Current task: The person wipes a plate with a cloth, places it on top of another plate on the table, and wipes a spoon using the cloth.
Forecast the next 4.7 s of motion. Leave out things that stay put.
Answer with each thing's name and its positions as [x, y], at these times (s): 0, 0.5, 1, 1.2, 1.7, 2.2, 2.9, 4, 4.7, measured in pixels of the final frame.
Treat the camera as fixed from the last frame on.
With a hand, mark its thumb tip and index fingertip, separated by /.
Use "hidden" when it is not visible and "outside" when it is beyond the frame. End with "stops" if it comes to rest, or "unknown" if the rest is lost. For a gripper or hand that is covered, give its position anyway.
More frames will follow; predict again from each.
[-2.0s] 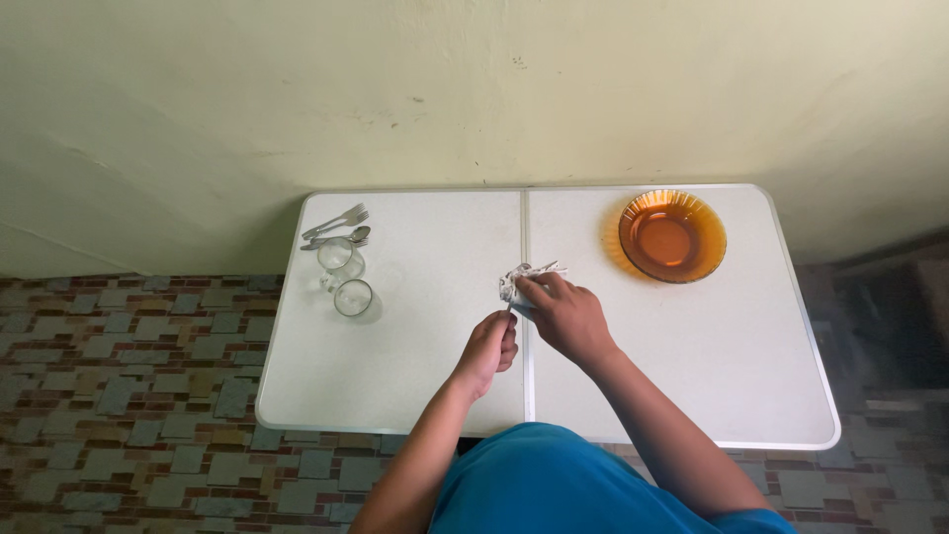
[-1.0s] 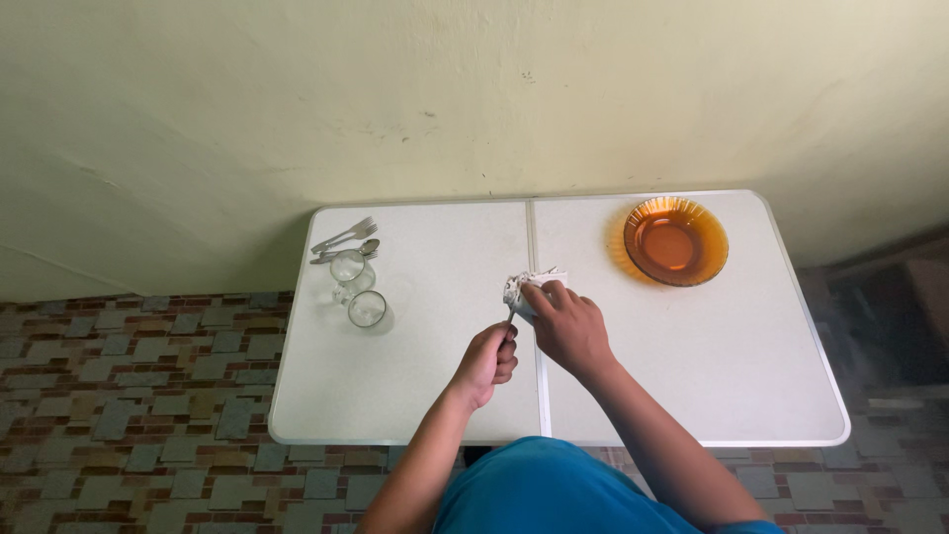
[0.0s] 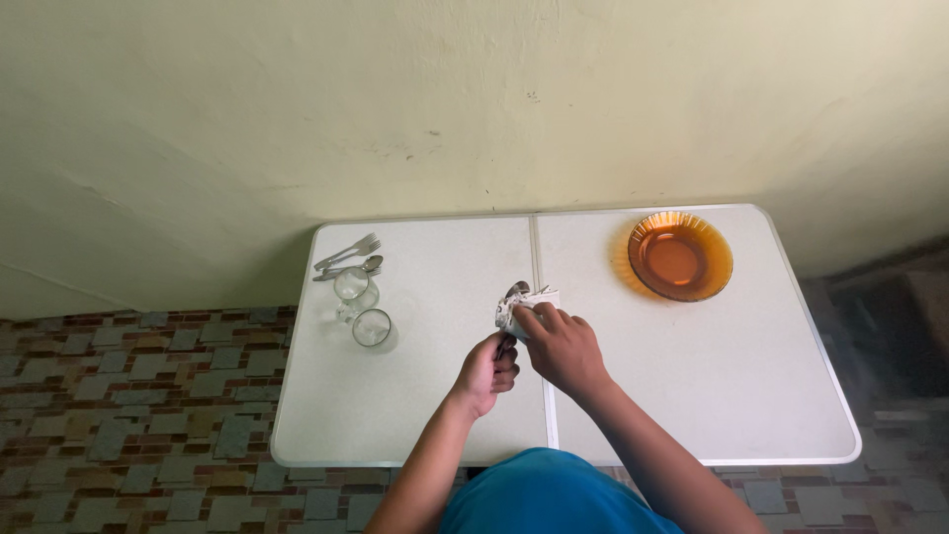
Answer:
metal spoon: [509, 323] [511, 322] [506, 320] [507, 322] [505, 320] [508, 320] [499, 320] [489, 321] [508, 317]
light gray cloth: [523, 309] [529, 293] [519, 303] [522, 297] [519, 304] [526, 289] [514, 304] [501, 308] [526, 292]
left hand: [503, 332]/[502, 350] [504, 333]/[504, 350] [498, 328]/[498, 348] [501, 328]/[501, 347] [499, 328]/[495, 347] [502, 329]/[501, 347] [495, 330]/[492, 349] [484, 331]/[479, 347] [501, 326]/[497, 344]
right hand: [532, 338]/[517, 308] [535, 320]/[523, 289] [528, 330]/[512, 305] [531, 321]/[516, 294] [529, 330]/[512, 303] [534, 314]/[519, 287] [525, 329]/[506, 305] [505, 334]/[496, 303] [536, 314]/[520, 289]

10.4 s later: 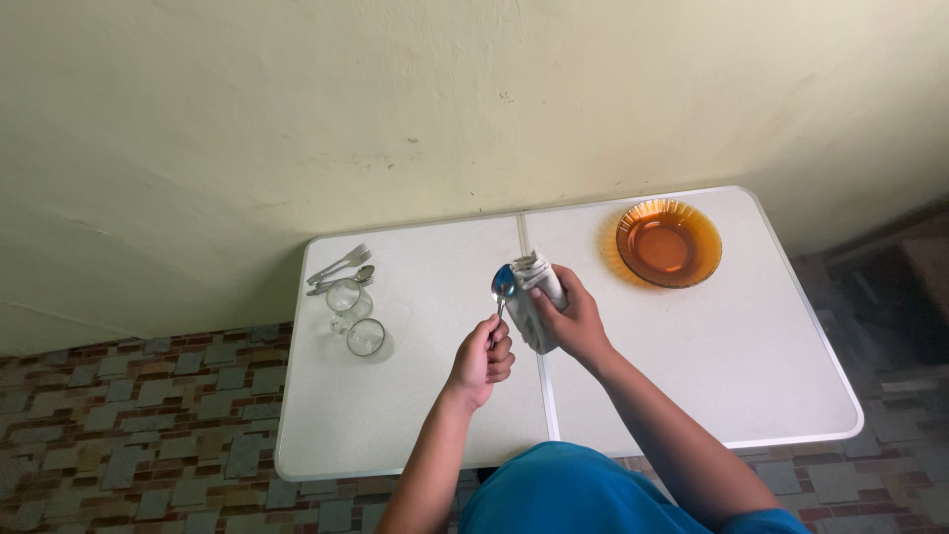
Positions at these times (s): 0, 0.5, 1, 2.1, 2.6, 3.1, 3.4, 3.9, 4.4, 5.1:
light gray cloth: [534, 298] [536, 316] [526, 326] [537, 339] [527, 296] [511, 292] [514, 285] [514, 285] [503, 308] [530, 327]
right hand: [533, 295]/[540, 272] [561, 273]/[521, 279] [528, 294]/[507, 294] [513, 315]/[506, 314] [517, 300]/[538, 284] [512, 306]/[518, 297] [518, 301]/[524, 291] [515, 300]/[523, 293] [509, 316]/[517, 311] [520, 286]/[528, 282]

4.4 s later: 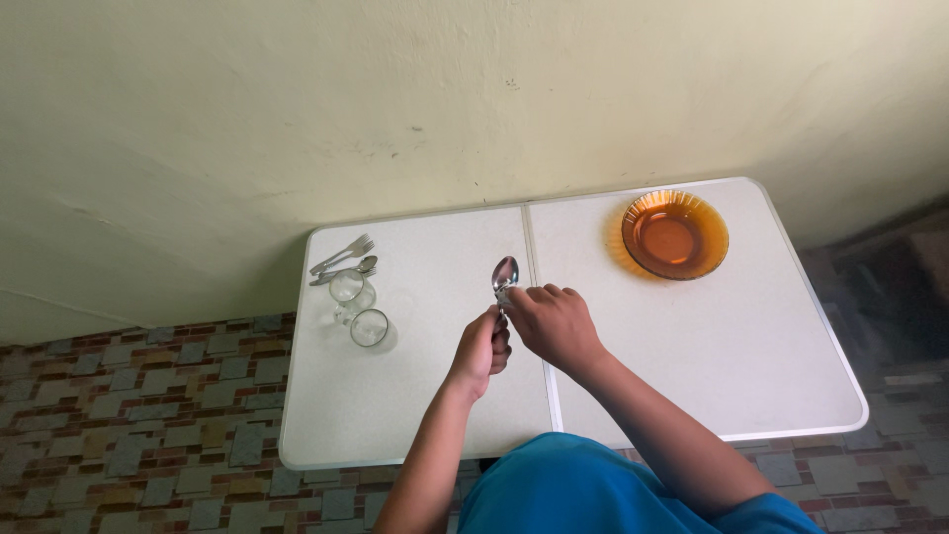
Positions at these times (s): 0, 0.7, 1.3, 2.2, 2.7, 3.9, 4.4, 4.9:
light gray cloth: [507, 300] [534, 319] [528, 296] [525, 301] [528, 304] [531, 300] [538, 293] [521, 307]
left hand: [493, 306]/[495, 332] [493, 303]/[494, 327] [497, 301]/[504, 327] [502, 311]/[505, 339] [507, 316]/[510, 343] [509, 315]/[510, 341] [497, 313]/[509, 336] [496, 306]/[507, 317]
right hand: [513, 308]/[521, 303] [524, 278]/[532, 274] [550, 261]/[526, 263] [527, 281]/[524, 257] [531, 278]/[525, 262] [529, 280]/[529, 260] [546, 264]/[542, 251] [533, 280]/[524, 264]

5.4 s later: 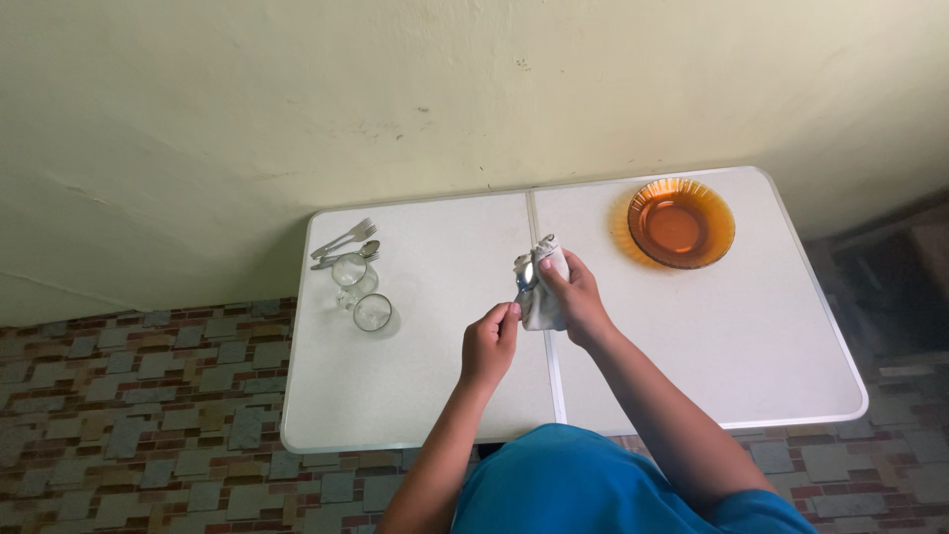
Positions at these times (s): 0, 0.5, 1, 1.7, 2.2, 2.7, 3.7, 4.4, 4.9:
metal spoon: [519, 294] [511, 293] [516, 294] [512, 291] [496, 283] [493, 293] [487, 277] [501, 283] [498, 317]
light gray cloth: [541, 289] [534, 288] [529, 293] [548, 278] [514, 277] [528, 288] [500, 313] [511, 314] [522, 332]
left hand: [516, 307]/[521, 315] [508, 301]/[516, 309] [512, 303]/[516, 312] [503, 299]/[513, 321] [496, 293]/[504, 310] [486, 301]/[493, 323] [475, 292]/[475, 303] [491, 308]/[477, 288] [464, 287]/[479, 290]
right hand: [543, 262]/[538, 252] [563, 252]/[534, 247] [546, 268]/[531, 254] [559, 249]/[541, 250] [512, 295]/[510, 267] [525, 262]/[529, 247] [502, 284]/[490, 272] [507, 295]/[496, 285] [507, 317]/[495, 305]

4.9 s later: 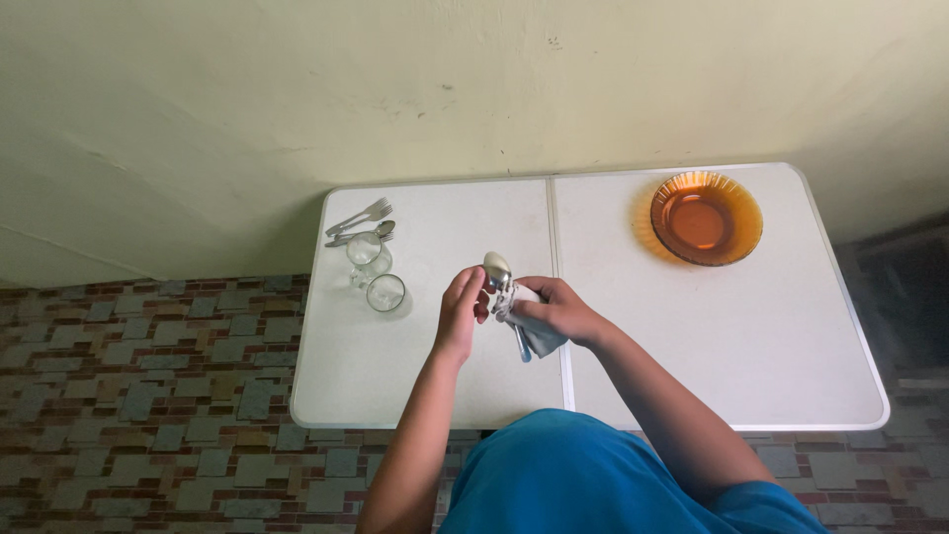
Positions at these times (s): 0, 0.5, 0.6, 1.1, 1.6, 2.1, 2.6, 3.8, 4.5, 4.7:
metal spoon: [509, 304] [502, 300] [498, 293] [508, 301] [504, 296] [493, 285] [471, 274] [502, 296] [494, 286] [494, 282]
light gray cloth: [532, 320] [526, 331] [523, 331] [526, 317] [527, 328] [524, 335] [533, 341] [517, 324] [518, 339] [522, 341]
left hand: [476, 271]/[491, 275] [485, 262]/[494, 267] [481, 255]/[489, 259] [493, 259]/[503, 265] [485, 253]/[494, 257] [467, 246]/[475, 252] [434, 236]/[444, 247] [490, 258]/[500, 262] [473, 246]/[482, 250] [470, 243]/[478, 248]
right hand: [518, 304]/[506, 292] [510, 311]/[499, 307] [510, 313]/[500, 310] [513, 292]/[504, 288] [511, 304]/[502, 306] [506, 311]/[497, 312] [514, 322]/[508, 323] [500, 294]/[495, 306] [499, 315]/[497, 325] [503, 315]/[500, 326]

